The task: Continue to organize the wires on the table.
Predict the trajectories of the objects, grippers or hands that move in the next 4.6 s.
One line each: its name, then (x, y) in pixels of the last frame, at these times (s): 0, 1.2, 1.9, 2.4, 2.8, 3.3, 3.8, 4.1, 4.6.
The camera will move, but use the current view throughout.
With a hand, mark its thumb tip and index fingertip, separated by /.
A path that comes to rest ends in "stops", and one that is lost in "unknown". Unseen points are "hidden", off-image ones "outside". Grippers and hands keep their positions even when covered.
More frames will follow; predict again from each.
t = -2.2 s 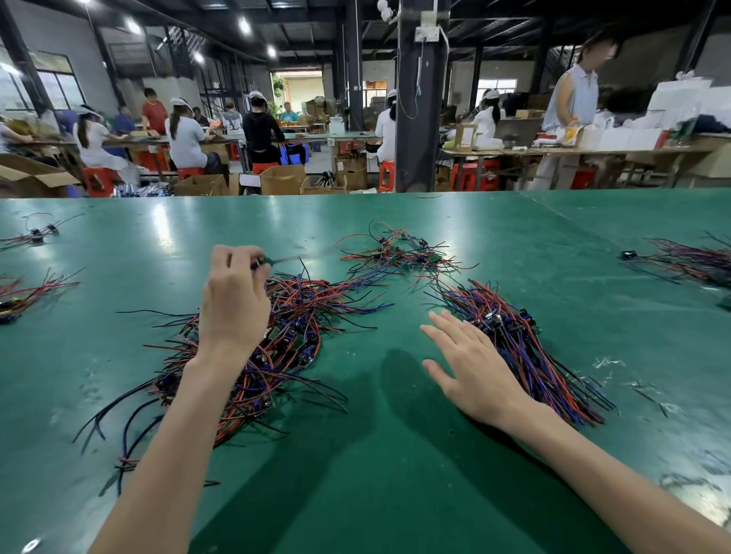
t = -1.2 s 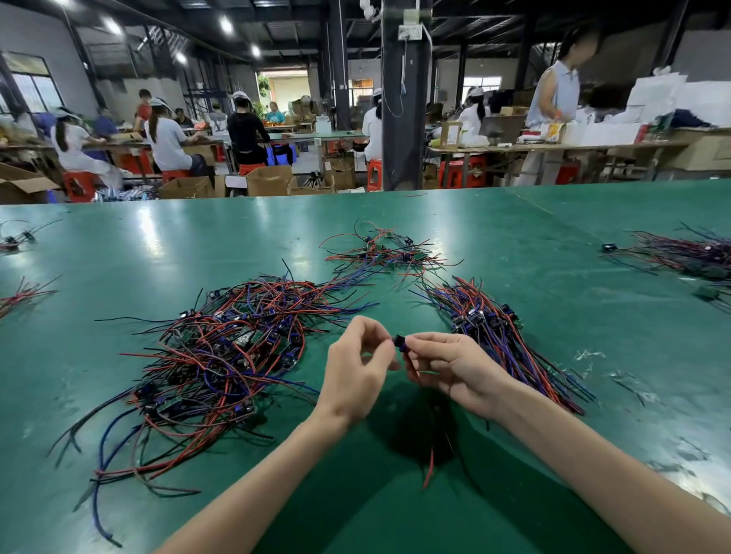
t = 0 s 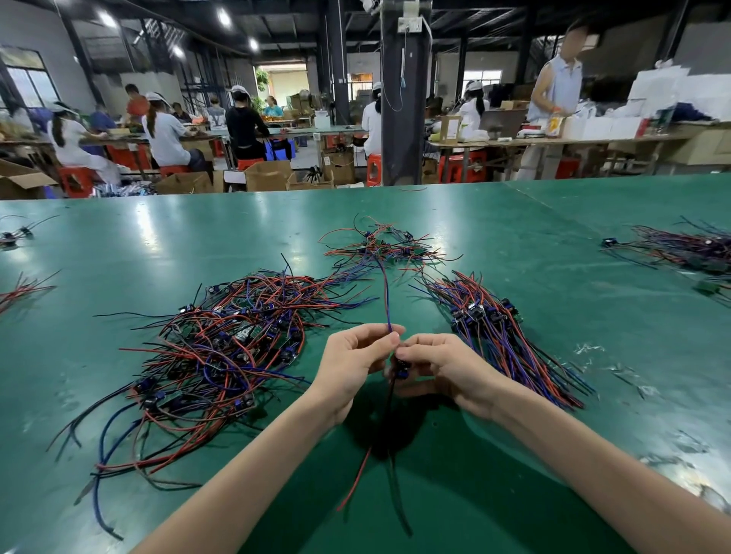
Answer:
small circuit module with red and blue wires: (400, 369) (395, 381) (396, 406) (391, 427) (404, 393) (387, 407) (403, 390) (399, 394) (407, 365)
left hand: (399, 339)/(405, 330) (357, 312)/(368, 314) (361, 306)/(367, 313) (388, 325)/(394, 329) (333, 291)/(342, 299) (337, 295)/(345, 305) (331, 294)/(340, 301) (338, 295)/(347, 307) (408, 359)/(413, 359)
right hand: (392, 357)/(390, 359) (384, 364)/(383, 378) (375, 392)/(382, 407) (369, 411)/(380, 423) (387, 377)/(393, 390) (369, 392)/(375, 404) (384, 379)/(391, 390) (381, 379)/(383, 392) (398, 341)/(397, 359)

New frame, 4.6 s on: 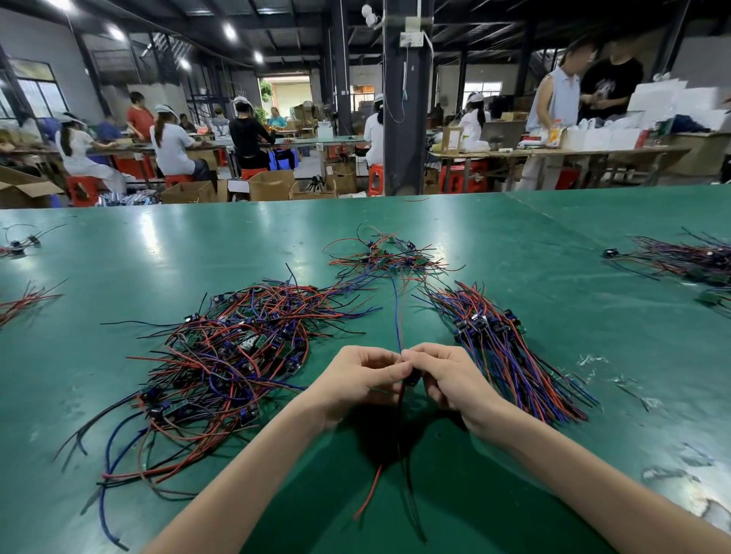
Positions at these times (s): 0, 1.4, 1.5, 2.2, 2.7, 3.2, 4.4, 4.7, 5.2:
small circuit module with red and blue wires: (410, 375) (395, 340) (393, 339) (369, 325) (339, 312) (330, 307) (320, 299) stops
left hand: (412, 369)/(416, 369) (403, 358)/(396, 333) (402, 359)/(394, 333) (377, 341)/(365, 322) (348, 327)/(335, 311) (341, 320)/(327, 308) (333, 311)/(318, 300) stops
right hand: (402, 351)/(400, 369) (396, 367)/(387, 369) (394, 367)/(388, 372) (379, 379)/(384, 388) (369, 402)/(372, 417) (373, 397)/(367, 407) (376, 408)/(357, 410) (377, 402)/(357, 410) (371, 409)/(354, 418)

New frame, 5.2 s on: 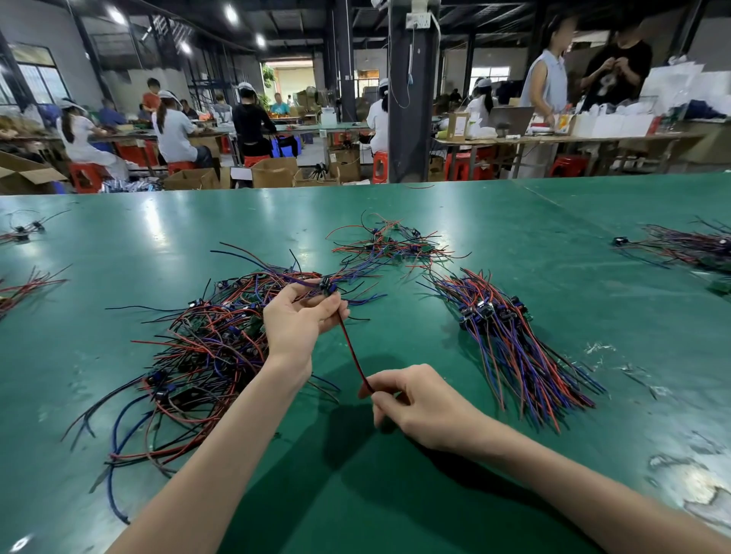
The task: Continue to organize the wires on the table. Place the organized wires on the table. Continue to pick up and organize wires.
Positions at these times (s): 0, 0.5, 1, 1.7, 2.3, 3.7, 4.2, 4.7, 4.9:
small circuit module with red and blue wires: (328, 286) (363, 301) (455, 253) hidden hidden hidden hidden hidden hidden
small circuit module with red and blue wires: hidden hidden hidden hidden hidden (394, 333) (393, 345) (393, 346) (398, 358)
left hand: (339, 298)/(324, 286) (373, 316)/(362, 306) (386, 323)/(387, 319) (328, 278)/(332, 280) (248, 305)/(251, 296) (395, 331)/(397, 320) (399, 337)/(403, 325) (399, 331)/(397, 331) (403, 338)/(400, 334)
right hand: (376, 394)/(358, 403) (381, 376)/(372, 381) (450, 296)/(445, 300) (484, 300)/(490, 304) (425, 338)/(425, 339) (420, 320)/(408, 343) (394, 359)/(398, 359) (394, 356)/(389, 355) (397, 345)/(392, 355)

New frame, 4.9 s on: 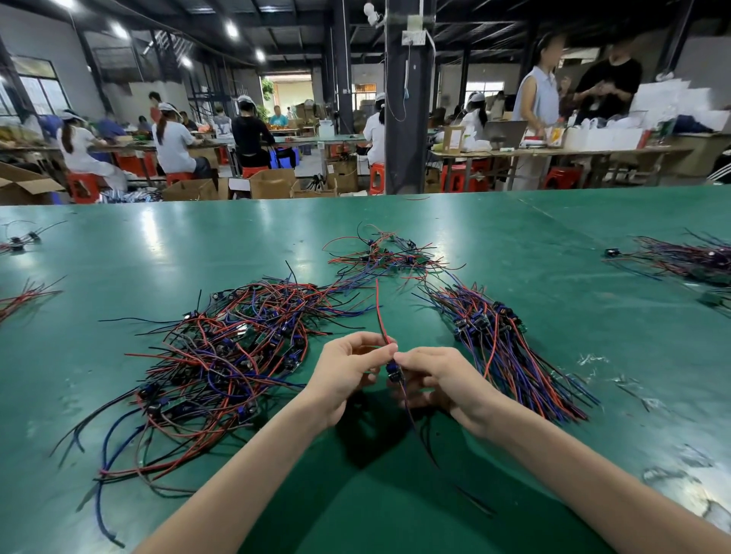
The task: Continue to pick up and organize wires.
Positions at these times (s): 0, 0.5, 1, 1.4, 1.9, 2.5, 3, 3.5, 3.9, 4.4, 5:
small circuit module with red and blue wires: (393, 370) (395, 375) (398, 378) (399, 383) (410, 379) (419, 364) (420, 362) (421, 366) (419, 372) (420, 374) (415, 366)
left hand: (398, 350)/(395, 347) (399, 349)/(395, 352) (403, 349)/(396, 350) (403, 355)/(393, 356) (409, 345)/(402, 345) (416, 327)/(409, 328) (403, 303)/(398, 305) (394, 298)/(392, 300) (385, 297)/(387, 300) (382, 294)/(382, 298) (378, 305)/(389, 314)
right hand: (392, 358)/(387, 367) (395, 358)/(387, 375) (391, 366)/(400, 376) (395, 370)/(398, 382) (405, 364)/(409, 377) (418, 352)/(415, 361) (418, 350)/(416, 355) (417, 354)/(419, 363) (415, 358)/(422, 368) (415, 361)/(422, 370) (411, 353)/(413, 365)

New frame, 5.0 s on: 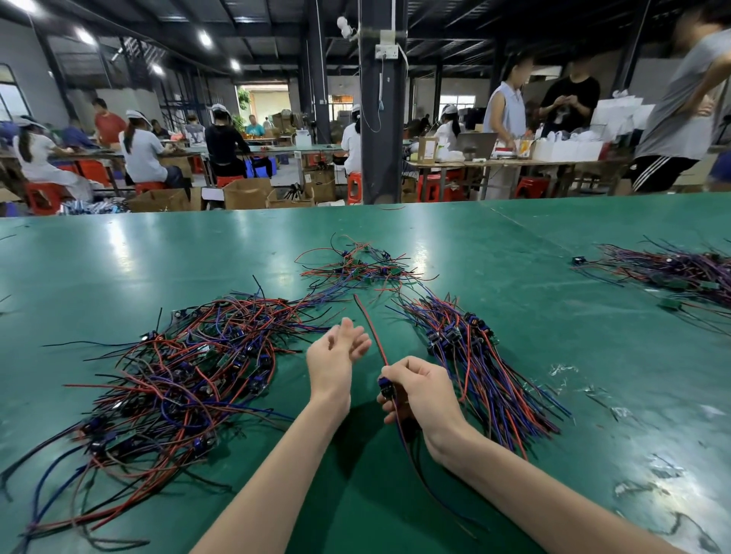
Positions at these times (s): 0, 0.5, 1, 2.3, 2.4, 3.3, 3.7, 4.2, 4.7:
small circuit module with red and blue wires: (386, 386) (374, 370) (376, 359) (368, 345) (371, 348) (350, 345) (357, 353) (360, 356) (354, 354)
left hand: (349, 321)/(360, 330) (375, 345)/(381, 350) (377, 347)/(385, 346) (383, 363)/(383, 360) (390, 370)/(388, 363) (366, 361)/(388, 356) (371, 371)/(401, 362) (374, 376)/(402, 362) (371, 374)/(392, 367)
right hand: (382, 372)/(384, 385) (379, 363)/(365, 370) (375, 371)/(372, 375) (384, 370)/(382, 358) (385, 366)/(381, 356) (366, 402)/(366, 394) (356, 401)/(359, 392) (361, 402)/(362, 394) (360, 402)/(371, 399)

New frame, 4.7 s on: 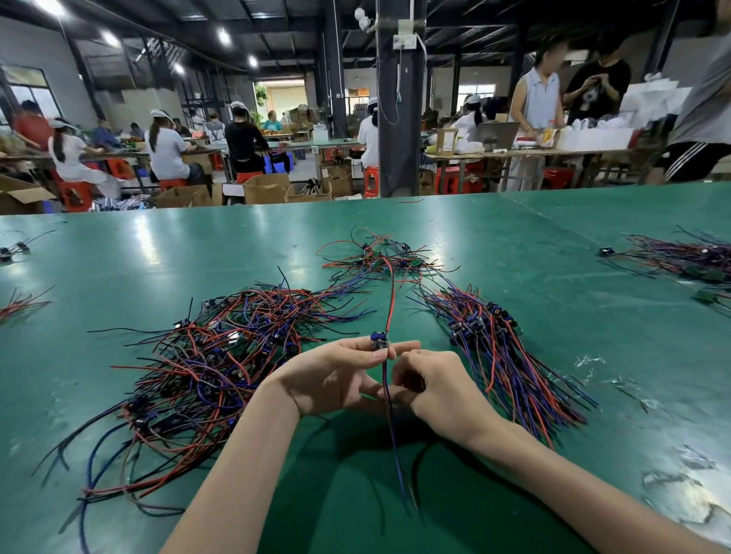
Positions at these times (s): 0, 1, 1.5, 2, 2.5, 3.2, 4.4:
left hand: (397, 360)/(417, 354) (393, 350)/(407, 349) (395, 351)/(411, 349) (391, 345)/(403, 346) (396, 350)/(404, 351) (404, 344)/(404, 344) (407, 347)/(404, 345)
right hand: (385, 388)/(396, 385) (382, 391)/(391, 378) (383, 390)/(397, 382) (394, 387)/(395, 376) (389, 382)/(398, 378) (393, 360)/(393, 366) (386, 375)/(389, 381)

